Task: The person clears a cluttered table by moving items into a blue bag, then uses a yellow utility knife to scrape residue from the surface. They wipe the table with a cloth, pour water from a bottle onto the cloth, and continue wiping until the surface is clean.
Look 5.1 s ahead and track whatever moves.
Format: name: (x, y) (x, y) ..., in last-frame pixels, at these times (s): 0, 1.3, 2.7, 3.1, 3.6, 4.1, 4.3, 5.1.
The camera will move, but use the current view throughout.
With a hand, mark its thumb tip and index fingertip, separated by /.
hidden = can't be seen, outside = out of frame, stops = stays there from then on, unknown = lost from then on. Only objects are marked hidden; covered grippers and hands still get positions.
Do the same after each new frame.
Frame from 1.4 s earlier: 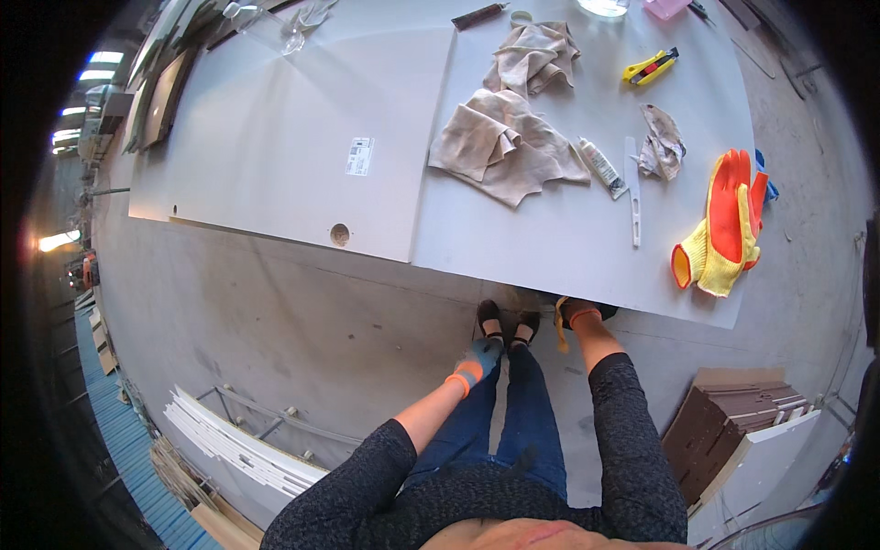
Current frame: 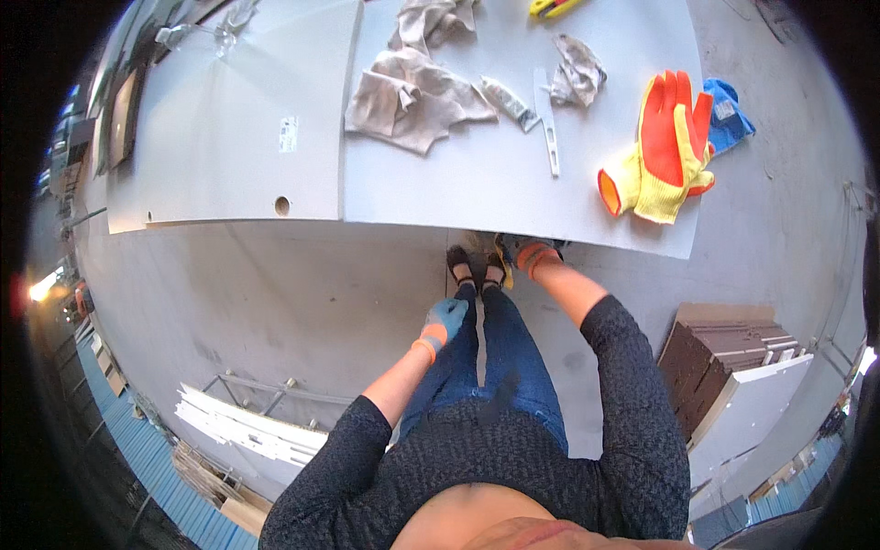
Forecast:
bunch of white plastic caps: hidden hidden (493, 262) (466, 150) outside outside outside outside
left hand: (466, 301)/(462, 307) (483, 241)/(474, 233) (376, 337)/(381, 332) (333, 326)/(337, 327) (277, 199)/(263, 189) (284, 149)/(269, 140) (283, 149)/(268, 141) (276, 178)/(272, 168)
right hand: (504, 235)/(508, 223) (520, 222)/(527, 205) (474, 265)/(474, 253) (430, 152)/(438, 132) outside outside outside (331, 159)/(349, 158)

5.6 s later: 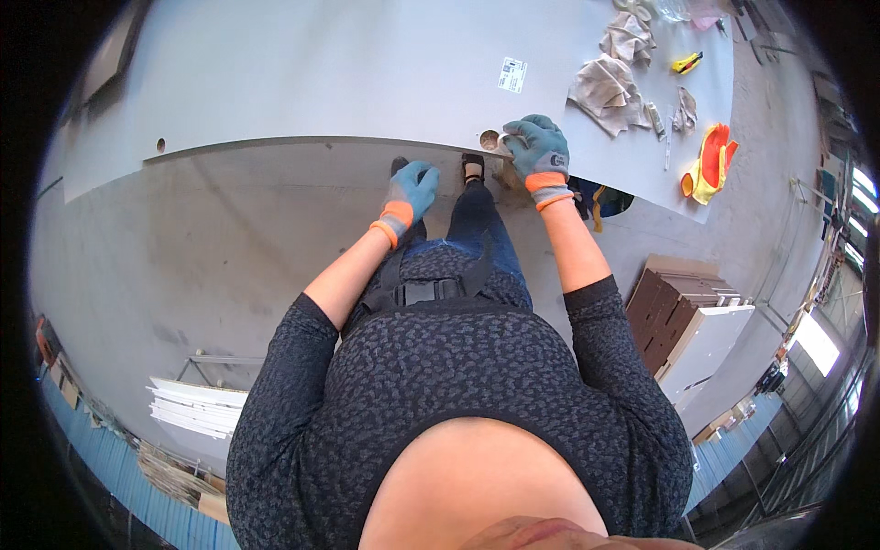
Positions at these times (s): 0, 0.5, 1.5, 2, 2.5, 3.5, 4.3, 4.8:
white plastic cap: (505, 143) (491, 142) (493, 142) hidden hidden (476, 146) (509, 140) (468, 168)
left hand: (434, 170)/(431, 170) (457, 167)/(453, 167) (489, 144)/(489, 161) (481, 147)/(475, 164) (412, 186)/(416, 190) (454, 238)/(453, 239) (452, 227)/(445, 219) (449, 223)/(446, 219)
right hand: (509, 138)/(510, 128) (490, 136)/(501, 132) (504, 137)/(507, 133) (544, 109)/(547, 104) (552, 144)/(559, 149) (497, 162)/(502, 162) (508, 134)/(512, 138) (472, 172)/(470, 172)

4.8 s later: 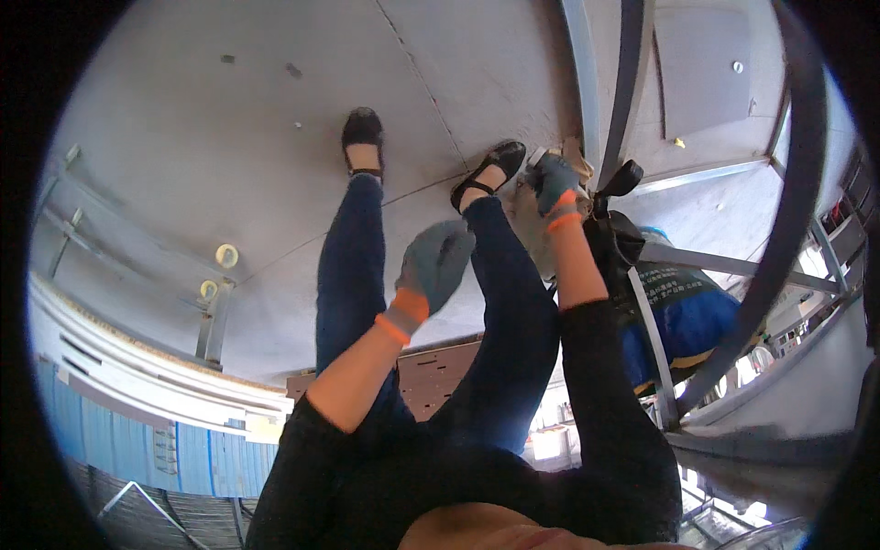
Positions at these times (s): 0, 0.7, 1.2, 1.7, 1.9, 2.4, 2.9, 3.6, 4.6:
white plastic cap: (536, 157) (685, 533) (760, 425) (757, 433) (758, 433) (758, 451) (753, 444) hidden hidden
left hand: (464, 240)/(461, 221) (679, 539)/(676, 517) (759, 441)/(731, 434) (759, 435)/(739, 413) (751, 431)/(731, 412) (743, 437)/(712, 445) (730, 408)/(711, 405) (725, 453)/(739, 424) (730, 455)/(734, 434)
right hand: (535, 168)/(532, 163) (683, 540)/(692, 534) (756, 439)/(754, 434) (756, 448)/(757, 425) (751, 452)/(748, 429) (757, 446)/(758, 421) (751, 430)/(756, 404) (754, 414)/(750, 403) (790, 368)/(783, 362)

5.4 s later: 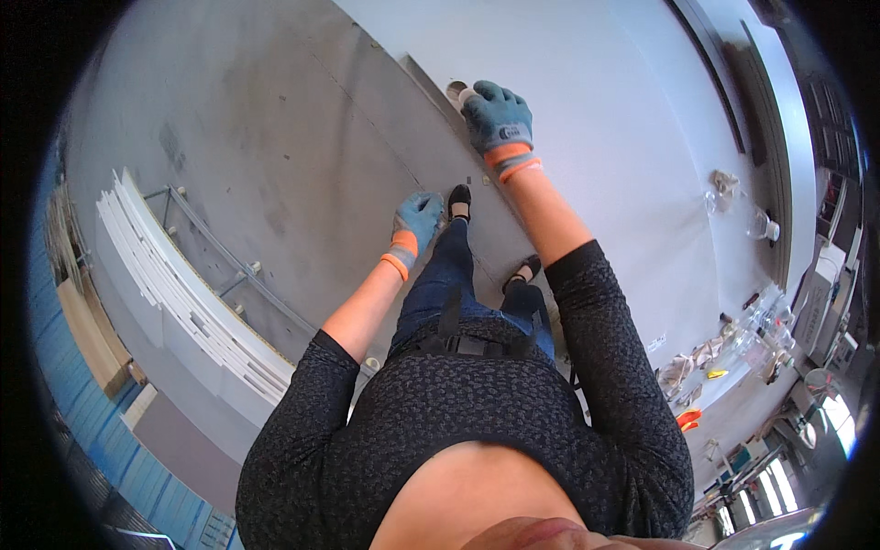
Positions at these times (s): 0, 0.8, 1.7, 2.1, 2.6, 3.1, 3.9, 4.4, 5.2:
large beige cloth: (674, 377) (674, 377) (674, 377) (674, 377) (674, 377) (686, 356) (712, 353) (723, 332) (711, 340)
white plastic cap: (466, 96) (455, 89) stops
left hand: (438, 197)/(440, 198) (454, 113)/(453, 121) (474, 89)/(442, 47) (498, 274)/(528, 256) (617, 250)/(633, 221) (617, 254)/(634, 226) (615, 243)/(633, 222) (618, 244)/(632, 221) (671, 281)/(683, 264)
right hand: (468, 114)/(467, 103) (464, 93)/(491, 46) (557, 144)/(572, 127) (591, 272)/(605, 260) (666, 344)/(681, 353) (672, 337)/(681, 337) (708, 346)/(713, 348) (723, 310)/(729, 307) (709, 362)/(704, 365)

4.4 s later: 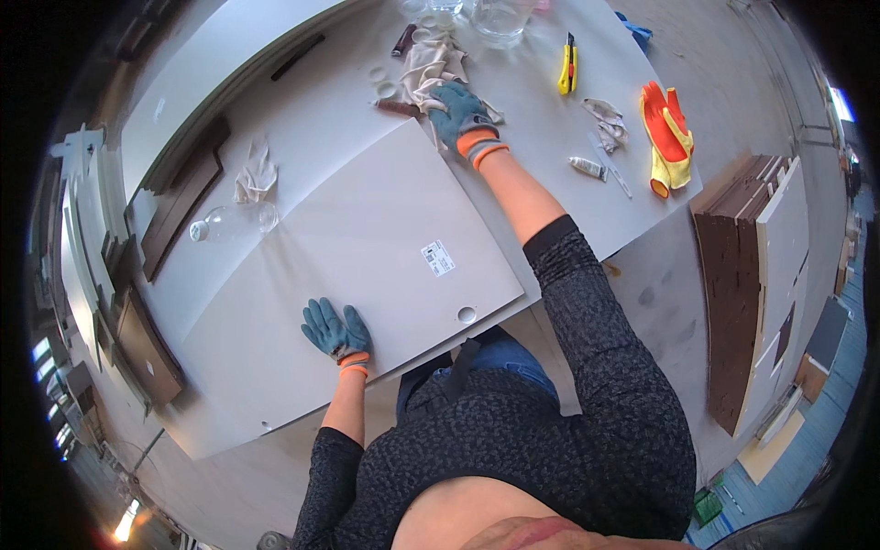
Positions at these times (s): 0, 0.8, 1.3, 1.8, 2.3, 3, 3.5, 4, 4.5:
yellow utility knife: (568, 66) (568, 58) (455, 88) (346, 45) stops
beige wiping cloth: (433, 60) (433, 60) (433, 60) (433, 60) outside (619, 43) (627, 31) (644, 53) (592, 58)
large beige cloth: (451, 113) (515, 137) stops
left hand: (349, 309)/(323, 299) (391, 220)/(365, 206) (393, 222)/(367, 207) (398, 221)/(371, 207) (395, 222)/(368, 209) (387, 216)/(364, 205) (379, 229)/(355, 218) (383, 224)/(358, 211) (376, 231)/(351, 218)
right hand: (428, 107)/(425, 90) (564, 68)/(572, 72) (462, 81)/(452, 83) (354, 55)/(353, 48) (421, 80)/(421, 61) (615, 38)/(612, 31) (615, 22)/(614, 23) (632, 38)/(633, 46) (632, 101)/(644, 71)

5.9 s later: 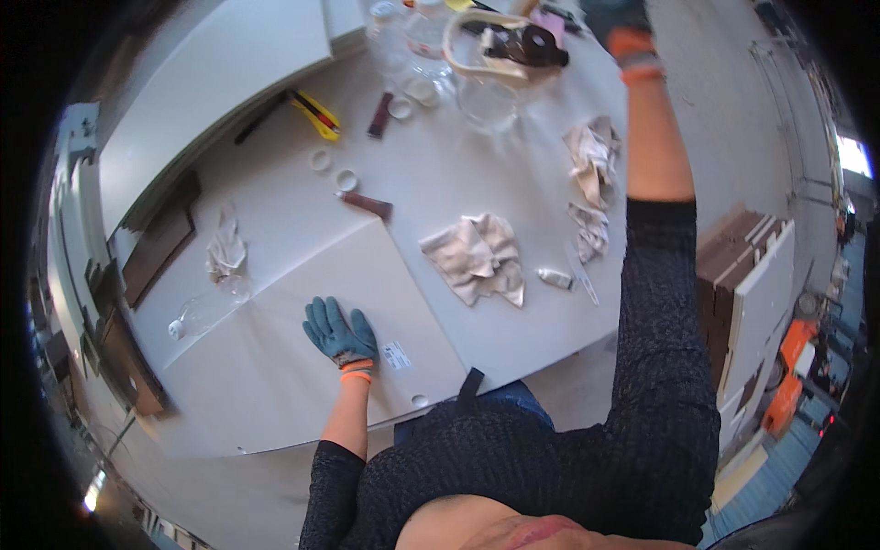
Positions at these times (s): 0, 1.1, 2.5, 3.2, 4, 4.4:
beige wiping cloth: (593, 158) (671, 209) (652, 284) (531, 166) (677, 271) (577, 309)
small stained rag: (588, 231) (588, 231) (571, 264) (487, 172) (568, 160) (579, 169)
flat white scraper strip: (583, 274) (583, 274) (574, 223) (582, 193) (590, 159) (600, 177)
left hand: (355, 313)/(332, 299) (428, 270)/(417, 249) (567, 268)/(578, 256) (480, 172)/(485, 153) (557, 159)/(564, 144) (570, 178)/(582, 138)
right hand: outside (680, 213)/(688, 198) (658, 288)/(666, 275) (520, 190)/(512, 173) (675, 266)/(666, 260) (592, 309)/(590, 296)

